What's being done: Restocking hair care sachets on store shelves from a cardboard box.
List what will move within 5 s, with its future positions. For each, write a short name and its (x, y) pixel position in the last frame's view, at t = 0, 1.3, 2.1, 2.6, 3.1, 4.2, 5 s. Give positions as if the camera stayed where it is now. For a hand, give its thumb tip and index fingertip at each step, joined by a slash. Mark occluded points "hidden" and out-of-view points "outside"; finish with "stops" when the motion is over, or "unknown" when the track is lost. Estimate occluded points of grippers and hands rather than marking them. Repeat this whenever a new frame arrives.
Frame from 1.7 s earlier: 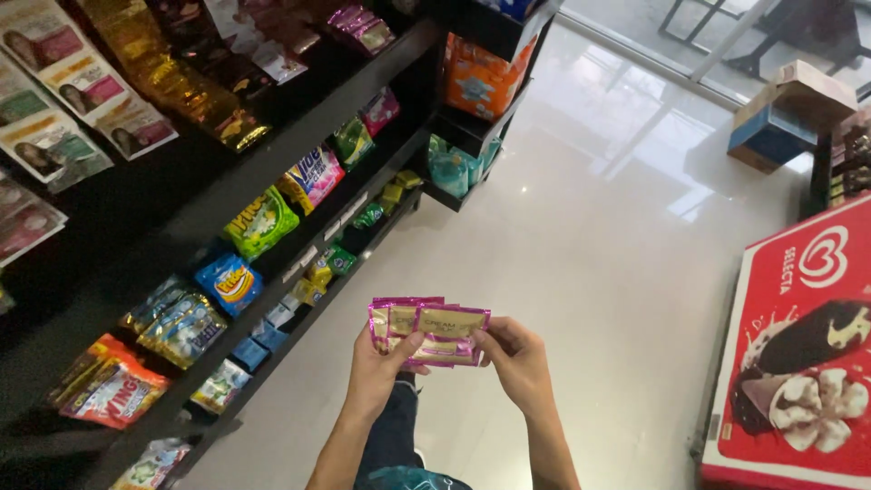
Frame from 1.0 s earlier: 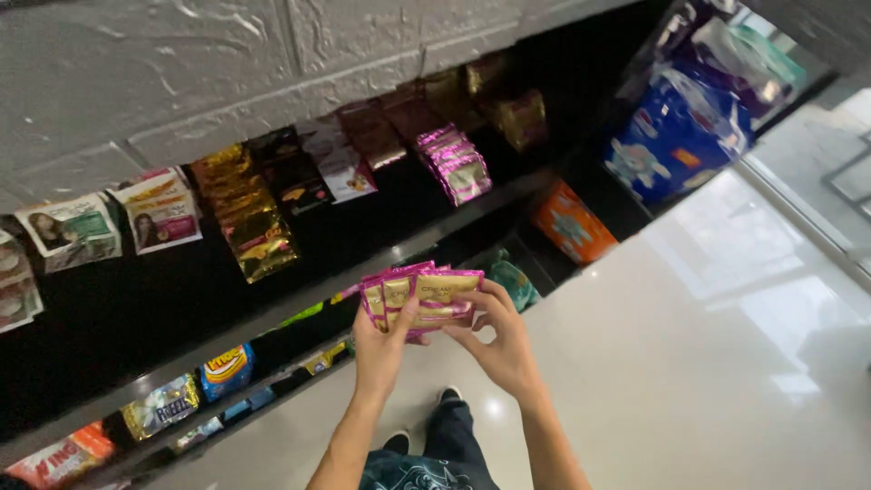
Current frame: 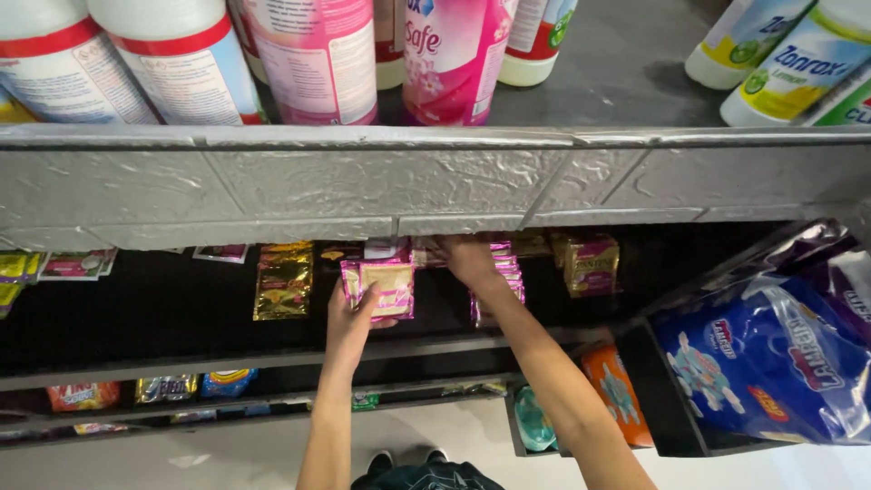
stack of pink and gold conditioner sachets: (380, 289) (389, 282) (392, 279) (391, 286) (385, 281) (387, 282) (406, 283)
pink and gold conditioner sachet: hidden hidden hidden (430, 275) (437, 262) (433, 259) (436, 250)
left hand: (375, 285)/(372, 272) (386, 283)/(383, 272) (391, 282)/(389, 268) (390, 284)/(395, 273) (379, 282)/(383, 271) (381, 285)/(385, 273) (391, 284)/(396, 272)
right hand: (449, 254)/(451, 234) (457, 252)/(456, 232) (429, 286)/(425, 260) (449, 261)/(441, 253) (457, 248)/(454, 231) (427, 283)/(414, 252) (422, 276)/(426, 251)

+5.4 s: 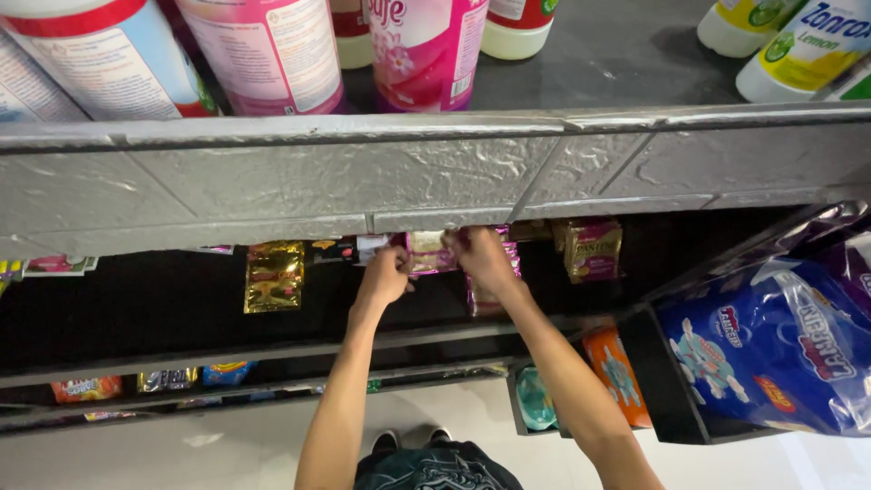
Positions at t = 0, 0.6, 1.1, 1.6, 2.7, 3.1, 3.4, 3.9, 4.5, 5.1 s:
stack of pink and gold conditioner sachets: (430, 252) (431, 250) (400, 275) hidden hidden hidden hidden hidden hidden hidden
left hand: (406, 271)/(412, 266) (409, 270)/(402, 258) (312, 378)/(307, 367) outside outside unknown
right hand: (447, 240)/(456, 225) (437, 296)/(430, 271) (332, 388)/(323, 359) outside outside unknown

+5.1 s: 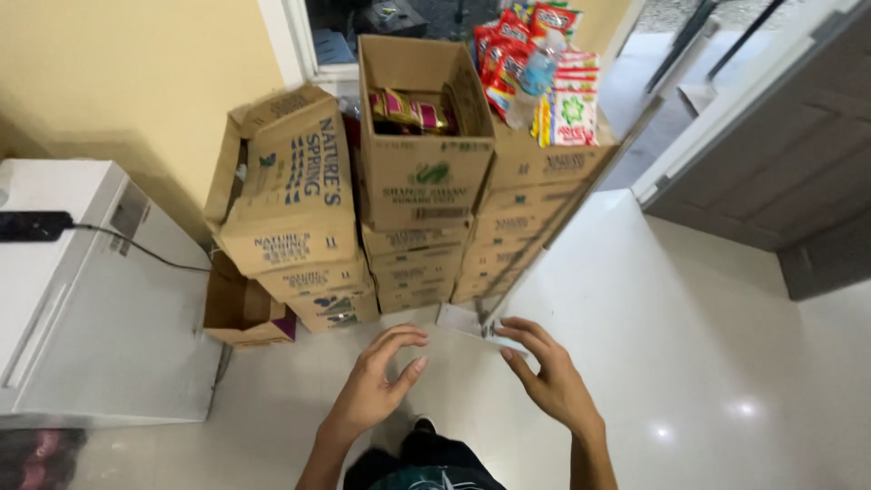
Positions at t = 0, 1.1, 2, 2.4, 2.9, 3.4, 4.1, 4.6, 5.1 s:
pink and gold Cream Silk sachet: hidden hidden (374, 70) (347, 67) (339, 68) (346, 84) (335, 180) (332, 482) outside
left hand: (424, 360)/(425, 345) (381, 78)/(383, 74) (382, 72)/(385, 71) (356, 66)/(351, 66) (347, 67)/(347, 68) (351, 84)/(352, 84) (313, 183)/(316, 184) outside outside
right hand: (501, 350)/(496, 331) (406, 153)/(397, 147) (405, 74)/(404, 66) (426, 142)/(405, 137) (436, 170)/(430, 172) (387, 91)/(387, 88) (347, 164)/(349, 161) (316, 480)/(308, 481) outside

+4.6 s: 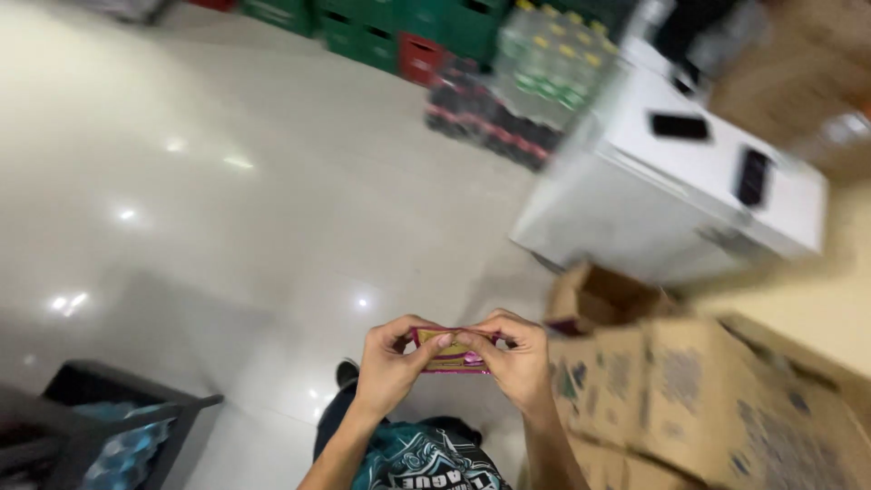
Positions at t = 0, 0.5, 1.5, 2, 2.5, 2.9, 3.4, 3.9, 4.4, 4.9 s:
pink and gold Cream Silk sachet: (453, 350) (101, 226) outside outside outside outside outside outside outside outside
left hand: (446, 337)/(447, 334) (147, 244)/(154, 234) outside outside outside outside outside outside outside outside
right hand: (461, 337)/(464, 331) (189, 222)/(186, 225) outside outside outside outside outside outside outside outside

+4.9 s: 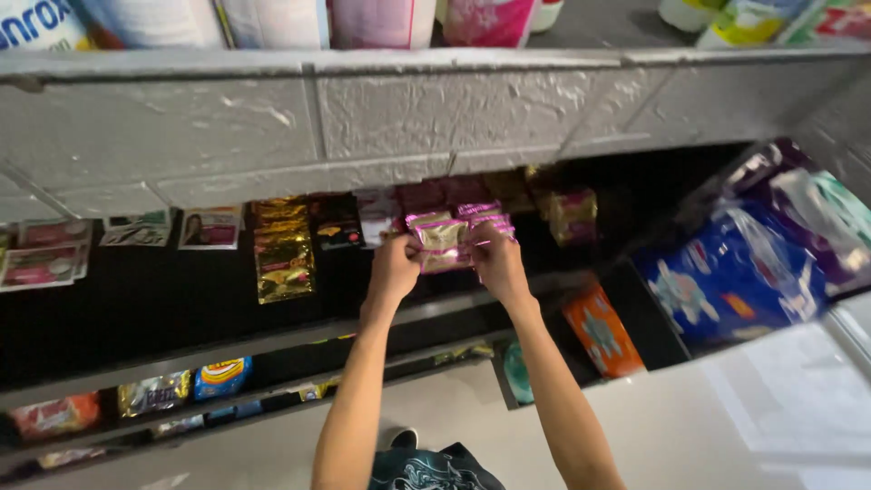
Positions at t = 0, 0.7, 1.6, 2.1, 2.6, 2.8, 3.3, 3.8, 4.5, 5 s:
pink and gold Cream Silk sachet: (441, 238) (438, 224) (403, 267) hidden hidden hidden hidden hidden hidden hidden
left hand: (424, 252)/(420, 246) (416, 242)/(409, 243) (229, 428)/(223, 406) outside unknown
right hand: (475, 251)/(469, 241) (449, 267)/(437, 250) (275, 427)/(248, 410) outside unknown

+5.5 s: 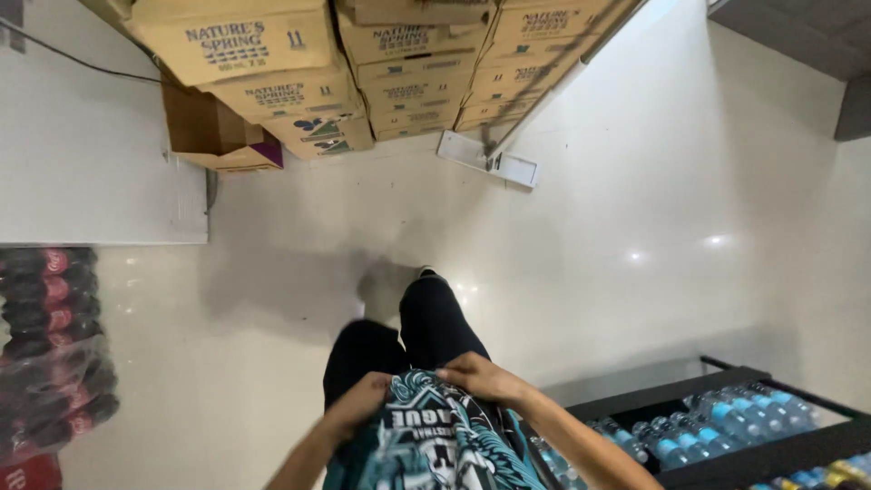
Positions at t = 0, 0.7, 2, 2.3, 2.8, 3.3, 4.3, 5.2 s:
bunch of gold and pink Pantene sachets: hidden outside outside outside outside outside (144, 143) outside
left hand: (398, 391)/(408, 391) (405, 135)/(402, 133) outside outside outside outside (193, 125)/(153, 139) outside
right hand: (439, 375)/(441, 390) (458, 75)/(454, 76) outside outside outside outside (199, 105)/(81, 7) outside

